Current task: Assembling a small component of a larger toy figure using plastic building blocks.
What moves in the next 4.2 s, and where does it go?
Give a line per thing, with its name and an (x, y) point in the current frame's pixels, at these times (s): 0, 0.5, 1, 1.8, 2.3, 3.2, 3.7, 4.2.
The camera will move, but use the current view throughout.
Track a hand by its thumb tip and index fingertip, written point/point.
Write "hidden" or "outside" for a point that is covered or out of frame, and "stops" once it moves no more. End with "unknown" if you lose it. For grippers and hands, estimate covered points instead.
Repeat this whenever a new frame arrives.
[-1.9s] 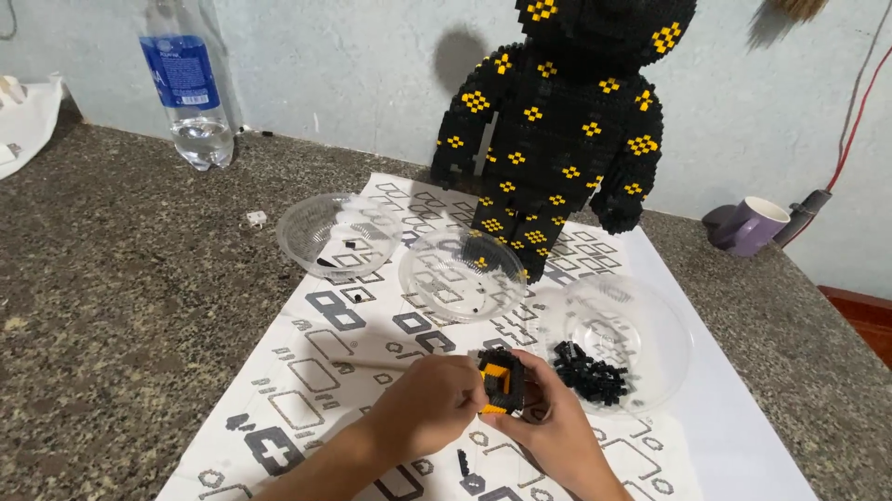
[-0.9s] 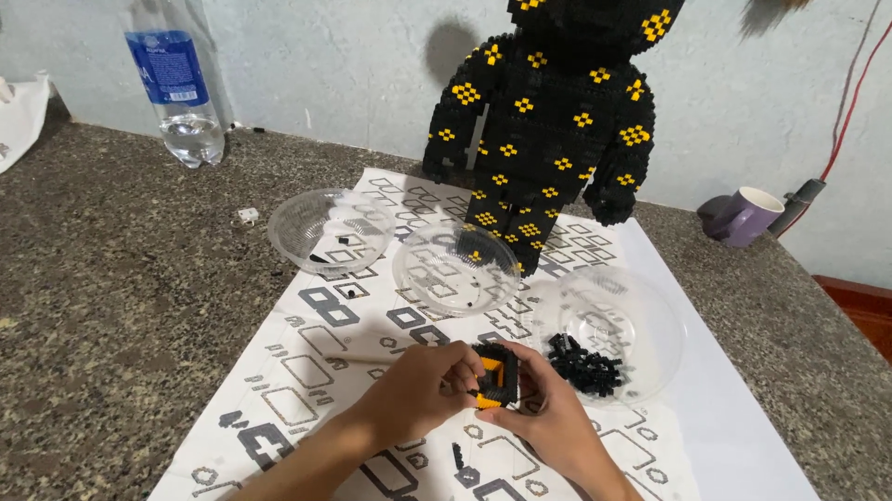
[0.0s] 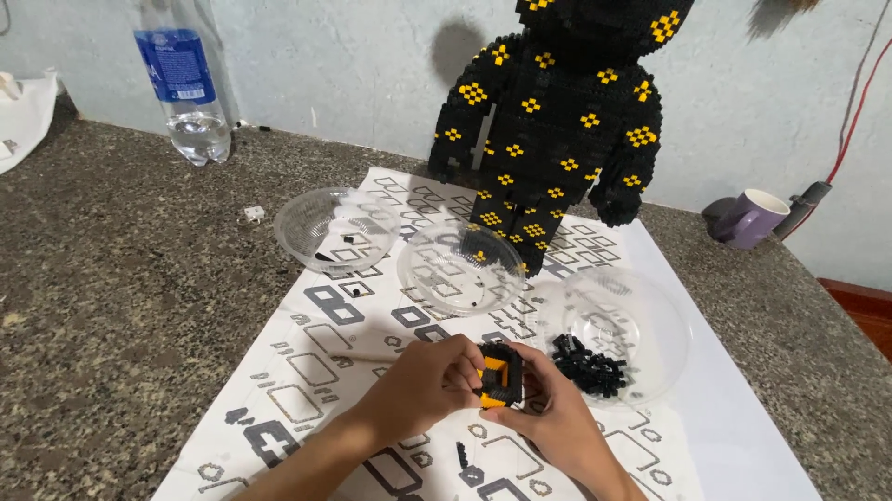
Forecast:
left hand: (476, 398)/(480, 379) (470, 394)/(482, 377) (471, 398)/(481, 373) (484, 389)/(487, 366) (471, 348)/(470, 341) (474, 364)/(478, 371) (487, 374)/(482, 377) (474, 386)/(470, 380)
right hand: (482, 414)/(501, 347) (483, 413)/(500, 348) (483, 413)/(501, 348) (497, 392)/(506, 337) (503, 388)/(512, 337) (506, 380)/(509, 338) (494, 390)/(504, 342) (587, 338)/(585, 313)

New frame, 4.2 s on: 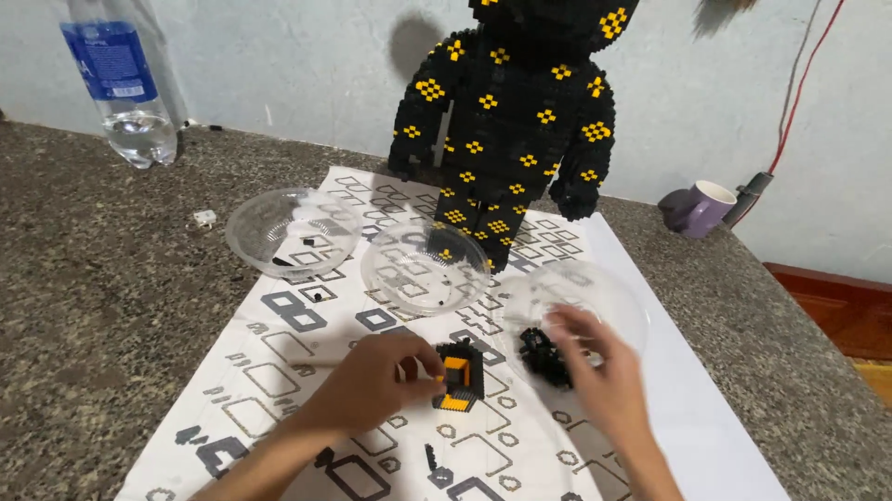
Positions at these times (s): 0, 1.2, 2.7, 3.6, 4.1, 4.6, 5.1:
small black brick: hidden hidden (482, 438) (453, 374) (440, 389) (440, 394) hidden
left hand: (443, 387)/(438, 382) (432, 349)/(435, 344) (447, 356)/(442, 363) (445, 384)/(442, 378) (438, 400)/(440, 386) stops
right hand: (551, 333)/(550, 308) (543, 372)/(530, 342) (482, 449)/(495, 435) (475, 389)/(495, 352) (448, 414)/(463, 345) stops

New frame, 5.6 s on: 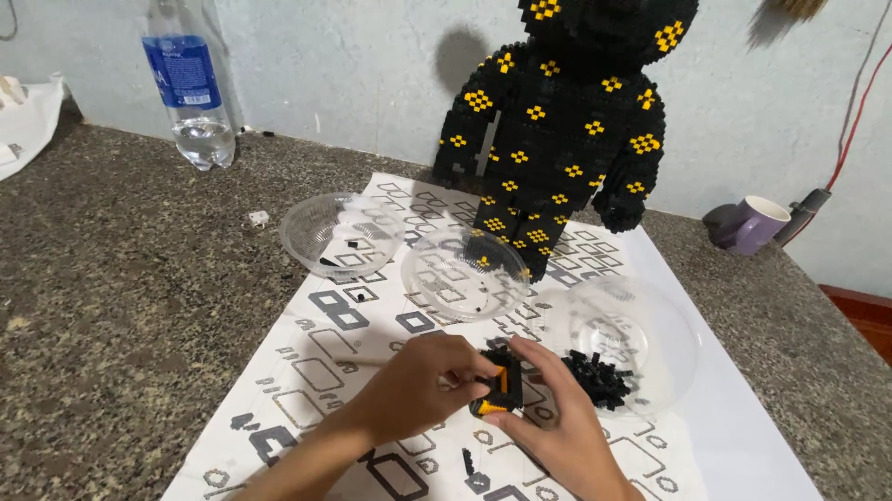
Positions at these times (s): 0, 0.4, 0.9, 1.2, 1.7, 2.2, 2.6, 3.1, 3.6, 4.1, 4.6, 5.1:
left hand: (484, 388)/(497, 372) (486, 394)/(493, 390) (486, 398)/(489, 391) (486, 398)/(491, 390) (484, 404)/(492, 398) (482, 399)/(491, 401) (484, 396)/(489, 387) (485, 394)/(487, 395) (465, 401)/(483, 380) (485, 399)/(487, 388) (485, 398)/(486, 396) (491, 396)/(491, 387)
right hand: (485, 412)/(507, 342) (490, 408)/(491, 395) (484, 411)/(514, 353) (482, 411)/(503, 353) (480, 417)/(511, 364) (478, 418)/(505, 361) (480, 416)/(504, 359) (479, 415)/(505, 355) (481, 422)/(506, 359) (488, 413)/(525, 371) (487, 410)/(492, 398) (491, 411)/(520, 377)

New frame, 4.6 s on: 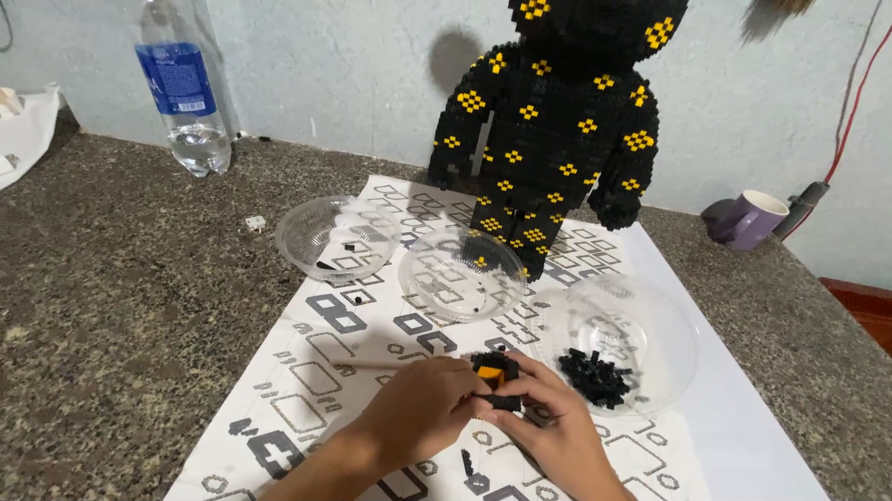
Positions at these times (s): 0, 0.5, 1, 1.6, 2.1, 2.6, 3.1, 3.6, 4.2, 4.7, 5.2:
left hand: (482, 400)/(483, 398) (488, 398)/(488, 389) (479, 390)/(489, 380) (462, 391)/(491, 377) (470, 394)/(487, 393) (488, 388)/(491, 381) (496, 381)/(503, 371) (486, 403)/(486, 418) (502, 408)/(496, 397) (491, 402)/(487, 396) (493, 401)/(480, 400)
right hand: (484, 412)/(489, 399) (488, 413)/(518, 377) (494, 411)/(501, 362) (499, 399)/(499, 356) (500, 398)/(498, 353) (494, 405)/(505, 349) (495, 405)/(503, 352) (486, 412)/(500, 355) (495, 405)/(512, 348) (496, 412)/(505, 351) (510, 400)/(506, 349)

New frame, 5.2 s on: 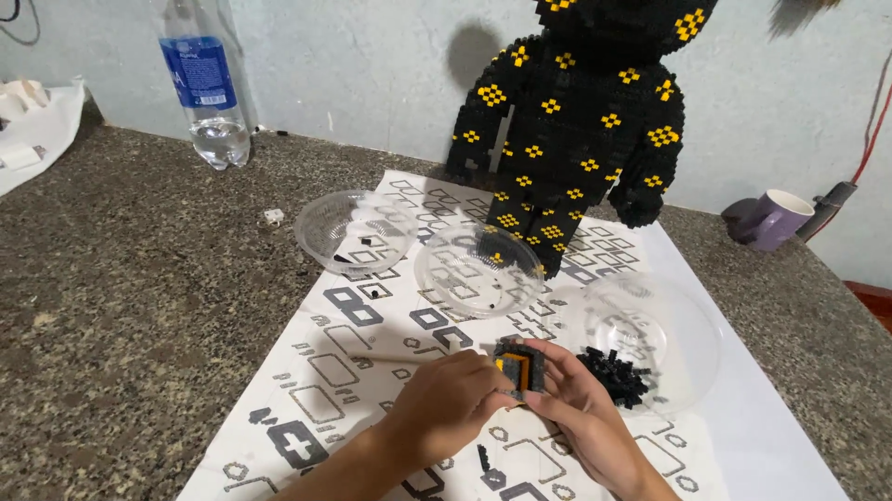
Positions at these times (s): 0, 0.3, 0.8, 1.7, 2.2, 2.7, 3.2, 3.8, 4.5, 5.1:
black and yellow block assembly: (519, 370) (516, 371) (517, 370) (518, 376) (516, 374) (536, 354) stops
left hand: (509, 396)/(496, 394) (497, 363)/(499, 348) (501, 381)/(511, 368) (505, 370)/(516, 360) (503, 372)/(520, 363) (511, 376)/(522, 369) (510, 376)/(519, 370) (509, 378)/(520, 373) (508, 380)/(517, 375) (509, 384)/(520, 380)
right hand: (527, 395)/(522, 344) (525, 390)/(522, 346) (537, 377)/(527, 340) (543, 365)/(523, 357) (536, 379)/(530, 350) (542, 386)/(549, 327) (542, 387)/(545, 328) stops

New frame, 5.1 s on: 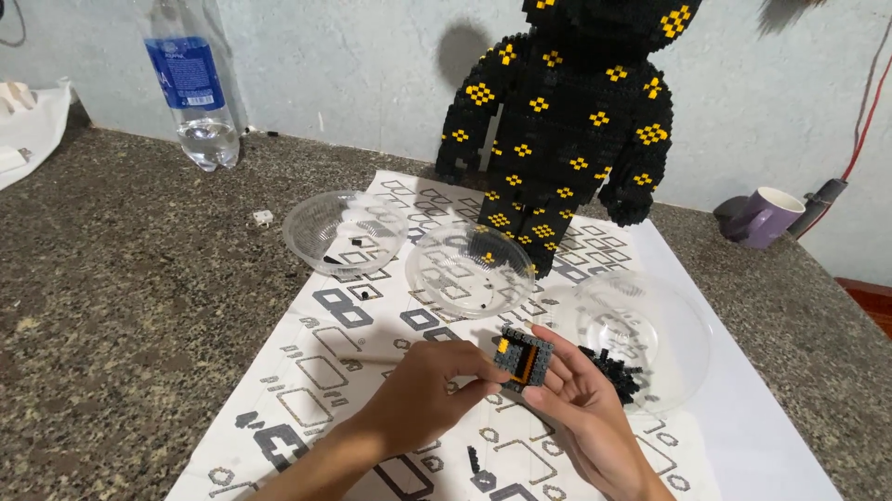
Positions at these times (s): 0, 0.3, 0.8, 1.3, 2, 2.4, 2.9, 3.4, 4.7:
black and yellow block assembly: (521, 359) (520, 359) (519, 361) (513, 361) (508, 370) (502, 373) stops
small white-headed mallet with wooden handle: (375, 360) (375, 360) (375, 360) (375, 360) (375, 360) (375, 360) (436, 333) (466, 354) (475, 363)
left hand: (498, 384)/(509, 380) (497, 384)/(506, 384) (494, 384)/(502, 385) (491, 381)/(501, 377) (480, 378)/(494, 376) (471, 371)/(475, 353) (440, 344)/(422, 360) (478, 358)/(486, 361) (472, 365)/(487, 367)
right hand: (526, 389)/(528, 328) (524, 390)/(527, 329) (522, 390)/(525, 332) (521, 389)/(518, 342) (506, 393)/(522, 340) (501, 401)/(521, 351) (488, 397)/(500, 341) (499, 393)/(510, 339) (496, 394)/(502, 342)

